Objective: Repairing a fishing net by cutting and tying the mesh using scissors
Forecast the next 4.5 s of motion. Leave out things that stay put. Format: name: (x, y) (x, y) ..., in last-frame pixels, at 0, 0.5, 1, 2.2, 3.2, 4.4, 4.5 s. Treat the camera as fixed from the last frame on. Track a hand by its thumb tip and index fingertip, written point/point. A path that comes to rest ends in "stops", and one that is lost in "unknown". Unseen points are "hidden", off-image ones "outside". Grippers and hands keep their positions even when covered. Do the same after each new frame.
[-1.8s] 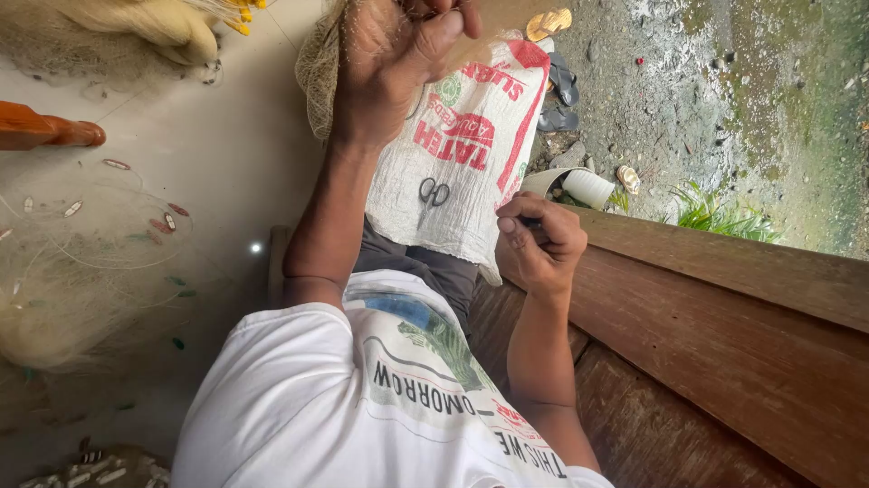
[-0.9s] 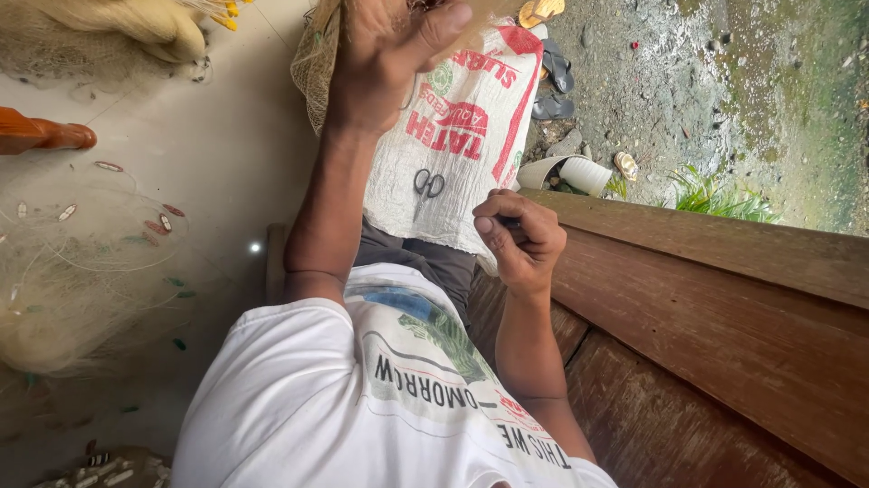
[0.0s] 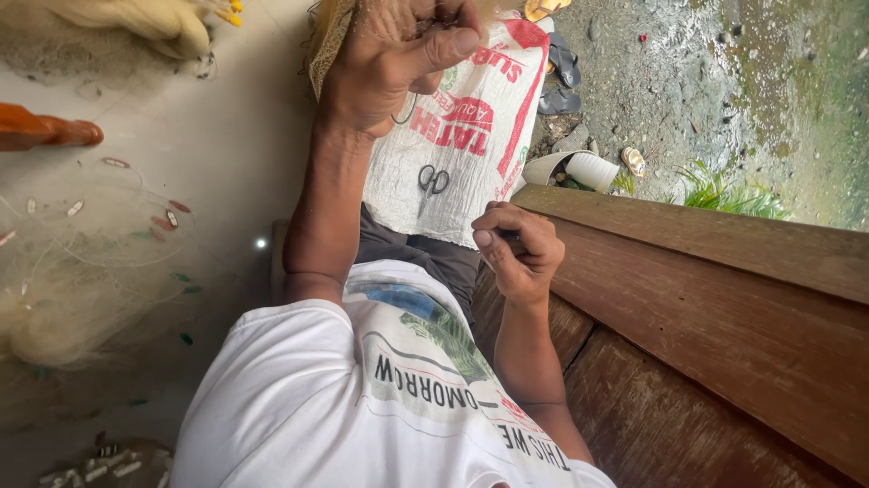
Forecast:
beige fishing net: (346, 24) (353, 47) (343, 63) (380, 26) outside (378, 2) (376, 4)
black netting needle: (505, 237) (434, 247) (418, 253) (277, 220) (483, 31) (611, 123) (664, 134)
left hand: (478, 38)/(472, 35) (461, 78)/(462, 78) (442, 107)/(444, 110) (442, 77)/(437, 87) (454, 37)/(444, 38) (458, 36)/(453, 29) (456, 39)/(452, 34)
right hand: (477, 234)/(477, 232) (430, 252)/(427, 251) (420, 250)/(406, 257) (285, 219)/(263, 198) (491, 32)/(475, 10) (644, 169)/(658, 147) (709, 157)/(721, 135)

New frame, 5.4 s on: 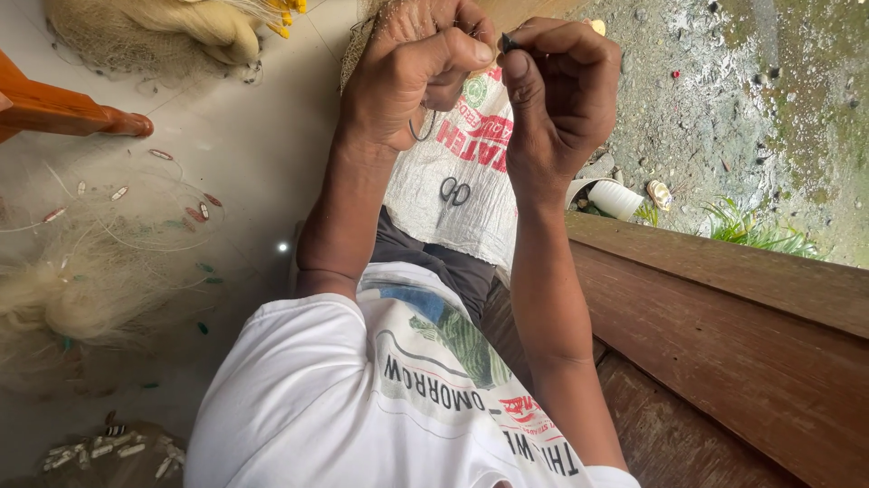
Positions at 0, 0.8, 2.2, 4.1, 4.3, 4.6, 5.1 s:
beige fishing net: (387, 22) (391, 38) (430, 38) hidden (424, 78) (417, 77) (396, 91)
black netting needle: (511, 46) (542, 48) (501, 206) (556, 196) (544, 201) (532, 206) (502, 225)
left hand: (483, 51)/(480, 47) (509, 63)/(500, 69) (477, 33)/(468, 38) unknown
right hand: (517, 57)/(544, 49) (525, 41)/(528, 14) (472, 206)/(467, 200) (536, 189)/(530, 184) (523, 194)/(517, 189) (513, 199)/(506, 194) (488, 223)/(481, 215)

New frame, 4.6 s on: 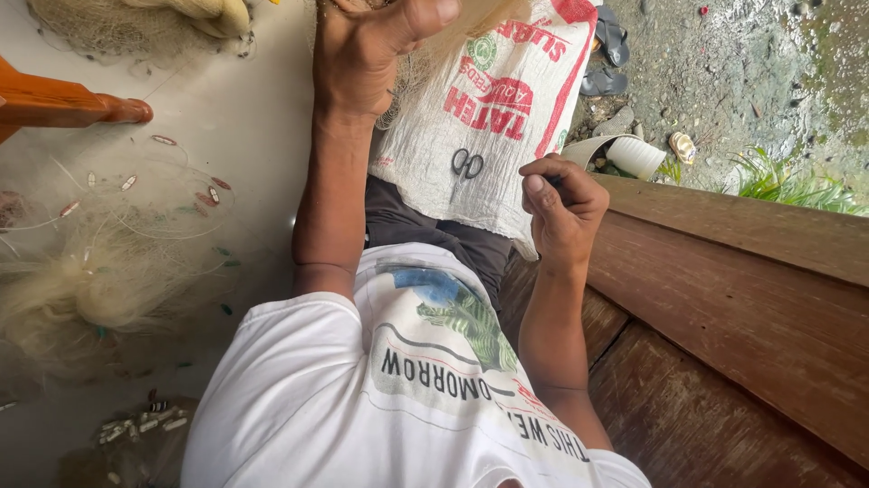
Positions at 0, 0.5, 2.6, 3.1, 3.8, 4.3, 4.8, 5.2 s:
beige fishing net: (424, 52) (400, 69) (450, 122) (468, 100) (492, 71) (448, 64) (453, 57) (449, 56)
black netting needle: (554, 186) (522, 207) (498, 217) (492, 186) (484, 149) (484, 149) hidden hidden
black-handled scissors: (464, 169) (464, 169) (464, 169) (464, 169) (475, 175) (548, 185) (512, 129) (508, 111)
left hand: (448, 6)/(381, 29) (445, 25)/(396, 41) (489, 86)/(475, 72) unknown
right hand: (532, 178)/(524, 171) (506, 204)/(498, 195) (495, 220)/(483, 209) (477, 167)/(475, 150) (494, 167)/(481, 159) (553, 190)/(549, 175) (556, 167)/(489, 123) (551, 137)/(485, 105)

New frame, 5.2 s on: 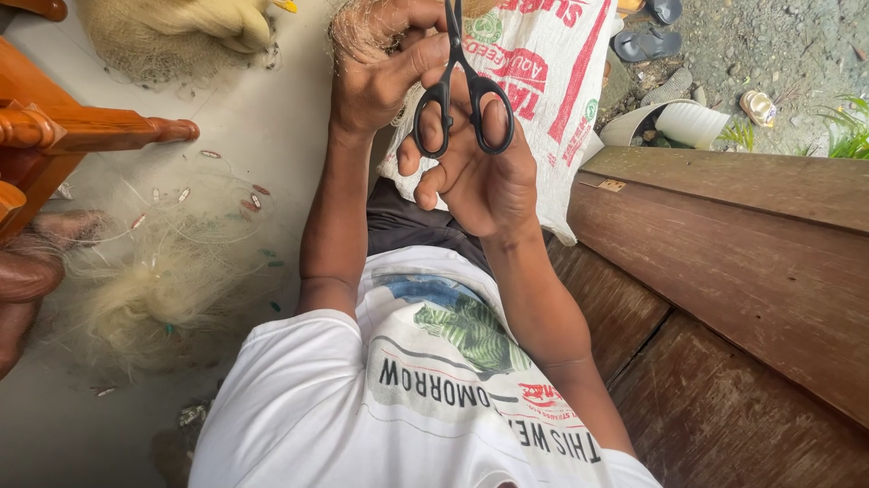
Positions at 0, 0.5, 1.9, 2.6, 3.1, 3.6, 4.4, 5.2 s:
left hand: (449, 34)/(447, 45) (445, 33)/(448, 45) (448, 39)/(452, 50) (444, 48)/(445, 55) (446, 46)/(447, 58) (444, 51)/(448, 60) stops

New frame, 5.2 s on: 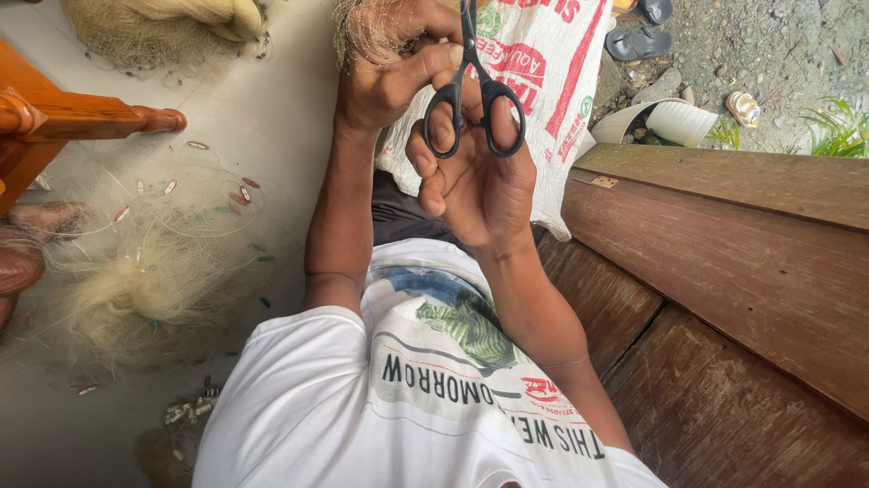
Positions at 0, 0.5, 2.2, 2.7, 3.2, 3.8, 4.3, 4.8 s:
beige fishing net: (373, 27) (371, 25) (364, 30) (372, 36) (381, 42) (371, 13) (380, 18) outside
black netting needle: hidden hidden (435, 125) (435, 125) (435, 125) (513, 207) (541, 239) (330, 25)
black-handled scissors: (472, 84) (469, 77) (520, 149) (505, 158) (472, 151) stops
left hand: (456, 43)/(455, 54) (452, 41)/(451, 52) (438, 34)/(441, 41) unknown
right hand: (503, 105)/(450, 81) (504, 99)/(446, 79) (527, 178)/(505, 134) (500, 161)/(512, 160) (484, 142)/(485, 130) (521, 168)/(522, 152) (563, 189)/(554, 176) outside

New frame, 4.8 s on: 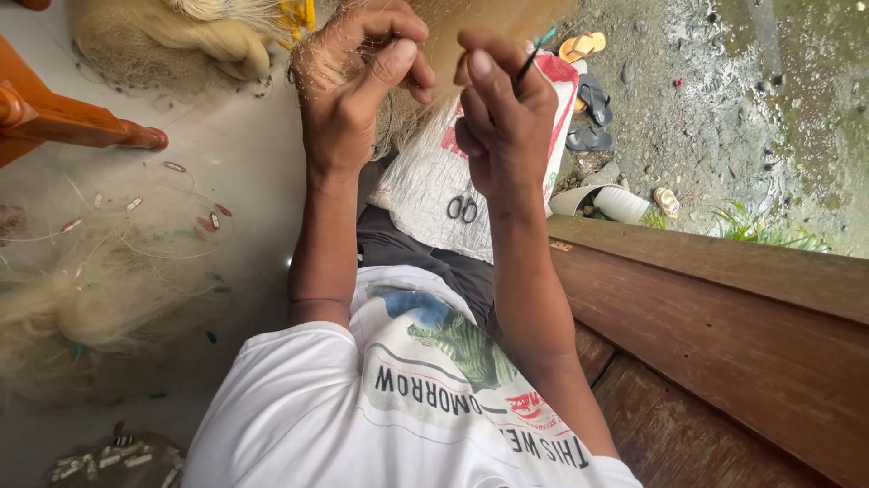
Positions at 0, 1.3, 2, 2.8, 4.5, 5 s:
beige fishing net: (437, 38) (453, 6) (446, 70) (450, 59) (421, 56) (410, 53)
black netting needle: (530, 62) (575, 10) (518, 196) (453, 196) stops
black-handled scissors: (463, 205) (463, 205) (463, 205) (467, 200) (634, 109) (578, 71)
left hand: (408, 45)/(419, 39) (488, 47)/(487, 39) (411, 33)/(398, 51) (425, 25)/(412, 44) (483, 46)/(485, 23) (481, 45)/(481, 42)
right hand: (477, 58)/(464, 35) (520, 48)/(511, 47) (501, 208)/(514, 187) (481, 203)/(480, 196) (570, 128)/(637, 71) (520, 57)/(645, 21)

